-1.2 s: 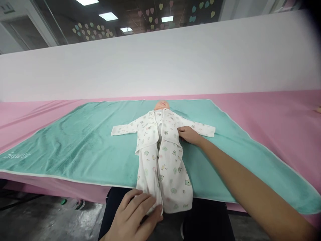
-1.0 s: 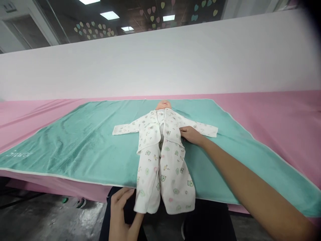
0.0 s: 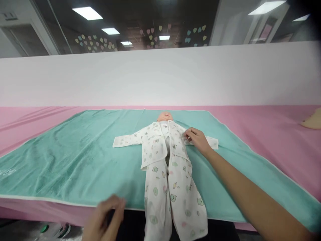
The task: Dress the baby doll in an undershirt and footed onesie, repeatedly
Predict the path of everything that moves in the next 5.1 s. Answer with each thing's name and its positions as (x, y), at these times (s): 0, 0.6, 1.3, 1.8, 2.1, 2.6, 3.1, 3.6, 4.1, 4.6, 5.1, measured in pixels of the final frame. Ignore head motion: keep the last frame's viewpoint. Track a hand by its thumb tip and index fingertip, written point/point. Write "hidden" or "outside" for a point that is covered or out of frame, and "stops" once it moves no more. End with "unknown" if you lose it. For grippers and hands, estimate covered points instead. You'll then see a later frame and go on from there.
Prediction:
left hand: (126, 201)/(125, 198) (159, 123)/(154, 126) (163, 121)/(162, 124) (163, 123)/(163, 125) (164, 121)/(164, 122) (164, 121)/(163, 123) (164, 123)/(164, 124) (163, 124)/(163, 120) (160, 124)/(166, 123) (160, 125)/(162, 125) (164, 127)/(163, 130)
right hand: (186, 132)/(185, 136) (167, 122)/(168, 124) (164, 120)/(166, 123) (165, 122)/(165, 123) (165, 121)/(164, 122) (166, 123)/(164, 123) (167, 128)/(161, 126) (168, 128)/(163, 126) (170, 126)/(167, 127) (168, 132)/(170, 132) (171, 129)/(173, 132)

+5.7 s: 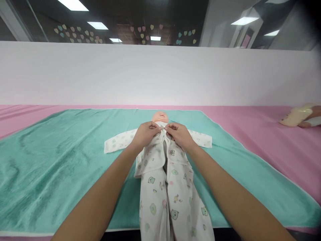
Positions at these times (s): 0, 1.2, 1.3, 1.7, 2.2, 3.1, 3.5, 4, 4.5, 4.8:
left hand: (162, 129)/(160, 131) (161, 129)/(159, 127) (161, 129)/(160, 127) (162, 129)/(160, 127) (162, 131)/(161, 126) (161, 127)/(157, 133) (166, 144)/(162, 145) (165, 138)/(163, 142) stops
right hand: (166, 128)/(166, 131) (165, 130)/(165, 136) (167, 129)/(166, 133) (166, 132)/(164, 130) (166, 133)/(165, 131) (167, 131)/(168, 131) (169, 145)/(175, 146) (167, 138)/(168, 142) (167, 139)/(168, 141) (169, 143)/(166, 141)

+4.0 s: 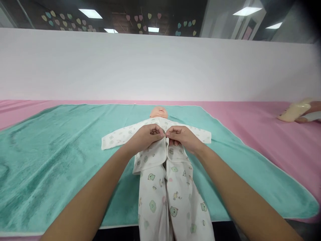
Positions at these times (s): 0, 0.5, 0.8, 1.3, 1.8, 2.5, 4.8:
white printed baby shirt: (160, 141) (162, 141) (162, 141) (162, 141) (163, 141) (164, 140) (169, 149)
left hand: (164, 134)/(162, 138) (165, 135)/(161, 137) (164, 136)/(161, 138) (164, 138)/(161, 139) (164, 139)/(161, 137) (163, 137)/(161, 135) outside
right hand: (167, 134)/(167, 138) (166, 135)/(167, 137) (169, 139)/(166, 137) (166, 142)/(166, 138) (164, 143)/(166, 138) (170, 137)/(169, 137) outside

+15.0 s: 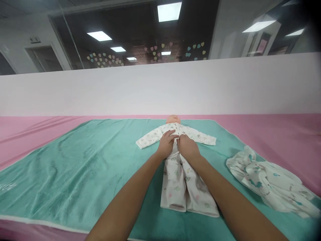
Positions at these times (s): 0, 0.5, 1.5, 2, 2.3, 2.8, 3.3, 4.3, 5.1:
right hand: (179, 140)/(181, 141) (180, 137)/(181, 142) (178, 141)/(180, 144) (180, 141)/(180, 144) (181, 141)/(182, 143) (182, 140)/(182, 143) (186, 135)/(186, 139) (212, 137)/(211, 138) (186, 142)/(184, 135)

